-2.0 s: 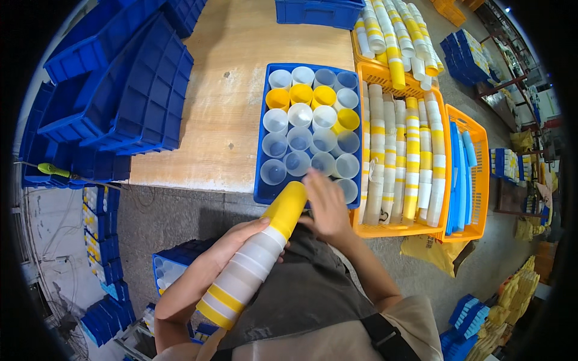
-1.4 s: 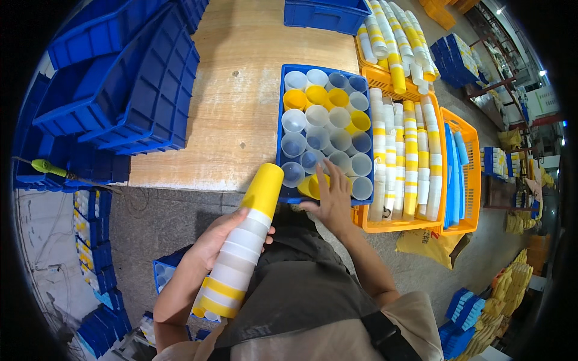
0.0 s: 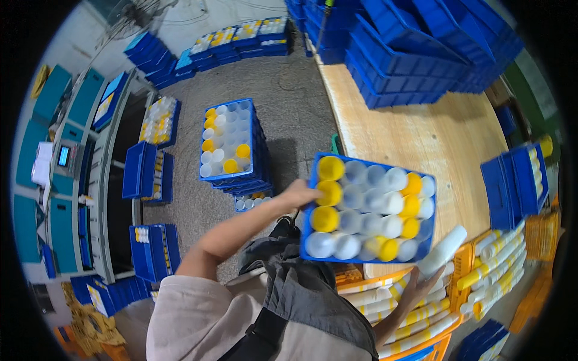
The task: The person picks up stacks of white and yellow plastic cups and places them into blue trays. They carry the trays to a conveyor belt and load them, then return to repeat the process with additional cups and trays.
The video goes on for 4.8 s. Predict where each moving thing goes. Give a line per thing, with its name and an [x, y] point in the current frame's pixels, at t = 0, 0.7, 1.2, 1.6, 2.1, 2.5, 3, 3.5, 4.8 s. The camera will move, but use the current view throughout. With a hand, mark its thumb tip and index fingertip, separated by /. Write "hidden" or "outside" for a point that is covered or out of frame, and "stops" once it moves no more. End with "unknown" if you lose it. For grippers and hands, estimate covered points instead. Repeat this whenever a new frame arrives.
blue tray filled with cups: [370, 209] [231, 136] [237, 137] [262, 139] [264, 139] [234, 128] [198, 85] [247, 26] outside
nested stack of white and yellow cups: [433, 260] [429, 221] hidden hidden hidden hidden hidden hidden hidden
stack of blue trays with cups: [235, 149] [235, 149] [229, 154] [226, 157] [230, 151] [214, 134] [178, 86] [226, 38] [271, 23]
left hand: [321, 195]/[320, 191] [218, 167]/[222, 170] [213, 208]/[218, 215] [229, 170]/[236, 177] [238, 167]/[246, 172] [218, 154]/[227, 163] [178, 108]/[182, 117] [220, 49]/[224, 55] [253, 33]/[253, 40]
right hand: [418, 271]/[444, 266] [390, 174]/[405, 163] [294, 141]/[300, 146] [289, 132]/[291, 139] [307, 127]/[312, 132] [291, 109]/[302, 115] [274, 70]/[285, 76] [289, 20]/[298, 23] [285, 11]/[288, 9]

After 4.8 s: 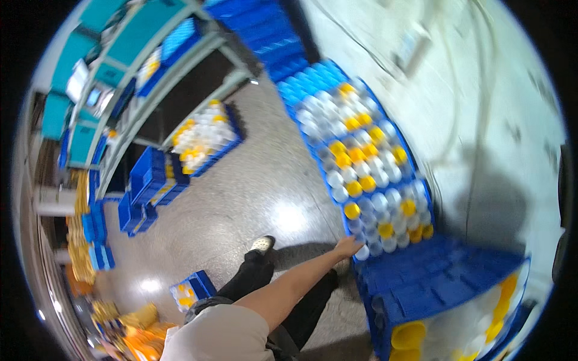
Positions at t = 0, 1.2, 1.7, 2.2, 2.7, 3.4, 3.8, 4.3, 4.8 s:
bunch of white and yellow cups: [147, 77] [147, 77] [156, 81] [146, 80] [207, 134] [211, 136] [206, 133] stops
bunch of mostly white cups: [145, 65] [145, 65] [145, 65] [145, 65] [145, 65] [145, 65] [145, 65] [155, 67] [134, 71]
left hand: [365, 242]/[355, 239] [161, 122]/[161, 126] [151, 88]/[151, 78] [141, 87]/[140, 81] [203, 141]/[202, 134] [209, 144]/[206, 133] [161, 104]/[159, 101] [151, 76]/[152, 67] [131, 77]/[129, 70]
right hand: [416, 314]/[430, 311] [184, 86]/[189, 84] [159, 77]/[157, 71] [155, 75]/[148, 69] [216, 135]/[213, 125] [221, 140]/[215, 135] [174, 108]/[175, 102] [159, 66]/[156, 57] [144, 63]/[137, 57]

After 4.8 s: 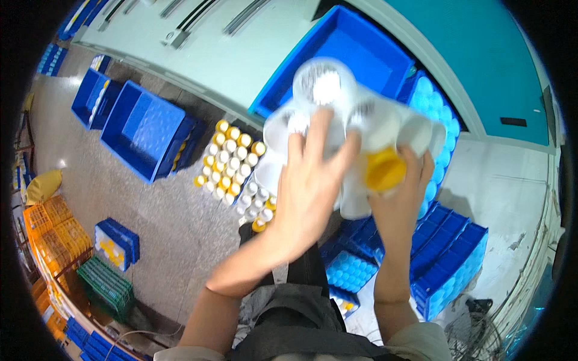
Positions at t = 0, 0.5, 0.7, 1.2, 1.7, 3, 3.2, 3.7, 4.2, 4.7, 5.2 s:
shallow blue tray: [339, 68] [339, 68] [339, 68] [339, 68] [323, 98] [79, 298] [77, 303] [73, 312] [73, 312] [73, 312] hidden
bunch of mostly white cups: [348, 140] [283, 193] [281, 176] [282, 173] [281, 181] stops
green air blow gun: hidden hidden hidden hidden hidden outside outside outside outside [164, 348] outside
left hand: [323, 172]/[353, 139] [271, 199]/[279, 188] [269, 177]/[279, 168] [276, 182]/[286, 164] [233, 266]/[228, 262] [199, 318]/[200, 315] [166, 325]/[171, 322] [165, 310]/[166, 306] [178, 311]/[179, 307] outside outside
right hand: [373, 185]/[400, 147] [288, 213]/[298, 194] [284, 195]/[296, 178] [286, 190]/[294, 175] [328, 142]/[337, 129] [84, 297]/[82, 296] [75, 303]/[74, 303] outside [110, 359]/[111, 358] [163, 347]/[162, 345] outside

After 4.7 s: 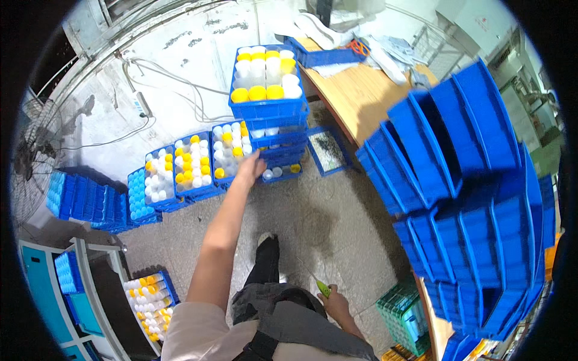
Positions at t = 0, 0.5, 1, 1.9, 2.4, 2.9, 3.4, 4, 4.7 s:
blue tray filled with cups: [266, 81] [258, 81] [234, 227] [221, 282] [214, 295] [211, 306] [214, 317] [198, 322] [168, 332]
green air blow gun: [323, 289] [337, 244] [295, 239] [234, 213] [221, 270] [212, 309] [245, 300] [197, 251] [182, 308]
left hand: [257, 150]/[259, 154] [252, 122]/[250, 122] [221, 273]/[222, 276] [224, 320]/[226, 319] [214, 320]/[209, 321] [219, 323]/[209, 332] [230, 336]/[232, 338] [225, 349]/[228, 347] [197, 353]/[200, 351]
right hand: [317, 295]/[330, 288] [330, 250]/[340, 248] [300, 246]/[305, 235] [237, 224]/[243, 204] [225, 281]/[227, 260] [220, 315]/[212, 298] [252, 305]/[246, 289] [200, 260]/[200, 241] [184, 315]/[179, 298]

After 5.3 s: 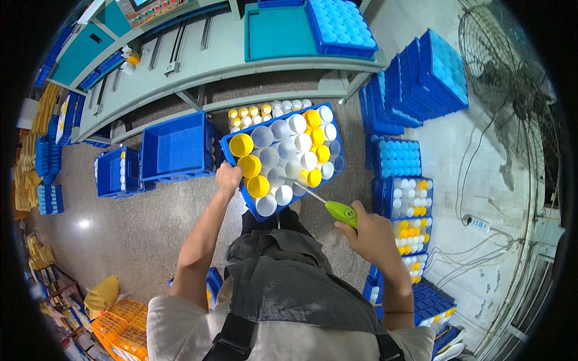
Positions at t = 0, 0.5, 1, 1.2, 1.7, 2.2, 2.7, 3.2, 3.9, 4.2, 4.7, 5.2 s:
blue tray filled with cups: [284, 159] [256, 108] [274, 53] [276, 31] [271, 20] [271, 20] [271, 20] [271, 20] hidden hidden hidden hidden
green air blow gun: [341, 213] [356, 127] [357, 161] [353, 192] [313, 215] [317, 236] [293, 230] [280, 263] outside outside outside outside
left hand: [238, 165]/[233, 168] [211, 121]/[209, 125] [258, 88]/[261, 97] [273, 59]/[275, 72] [203, 84]/[199, 84] [169, 21]/[156, 20] [165, 15]/[157, 18] [160, 17]/[164, 16] [302, 260]/[296, 257] [274, 242]/[271, 239] [294, 288]/[300, 285] [255, 359]/[257, 357]
right hand: [342, 223]/[355, 208] [352, 136]/[369, 131] [349, 168]/[370, 170] [341, 198]/[361, 203] [301, 218]/[316, 221] [302, 240]/[311, 245] [281, 235]/[292, 241] [267, 265]/[283, 273] outside outside outside [181, 360]/[177, 359]

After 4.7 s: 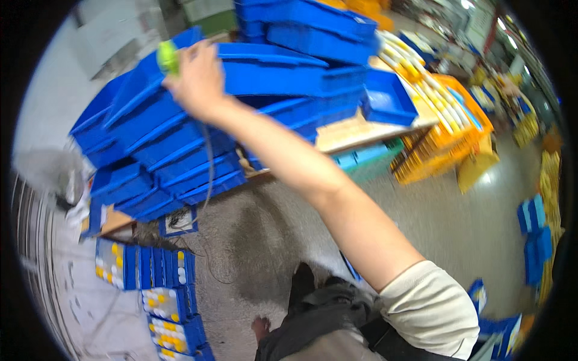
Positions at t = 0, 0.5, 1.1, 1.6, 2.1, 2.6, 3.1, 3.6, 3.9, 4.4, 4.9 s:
nested stack of white and yellow cups: hidden [407, 82] [408, 82] [406, 64] [411, 66] [399, 70] [394, 69] [388, 73] [404, 68] [399, 69] [386, 76]
green air blow gun: [168, 58] [169, 74] stops
translucent plastic cup: hidden hidden hidden hidden [393, 70] [393, 70] [393, 70] [381, 74] [379, 78] stops
translucent plastic cup: hidden hidden hidden hidden hidden hidden [384, 72] [377, 75] [389, 85] [395, 76] [395, 76]
yellow plastic cup: hidden hidden hidden hidden hidden hidden hidden hidden hidden [386, 98] [372, 90]
left hand: [268, 316]/[263, 314] [300, 221]/[297, 219] [396, 134]/[397, 128] [396, 72]/[388, 74] [394, 74]/[401, 81] [383, 78]/[390, 87] [382, 84]/[389, 91] [374, 83]/[380, 90] [397, 87]/[394, 95] [390, 91]/[388, 82] [375, 89]/[373, 85]
right hand: [175, 79]/[192, 58] [404, 189]/[408, 185] [402, 102]/[409, 96] [414, 82]/[407, 84] [390, 81]/[383, 87] [378, 80]/[372, 90] [379, 89]/[374, 93] [381, 82]/[376, 90] [389, 87]/[384, 92] [386, 84]/[380, 90] [380, 88]/[373, 96]

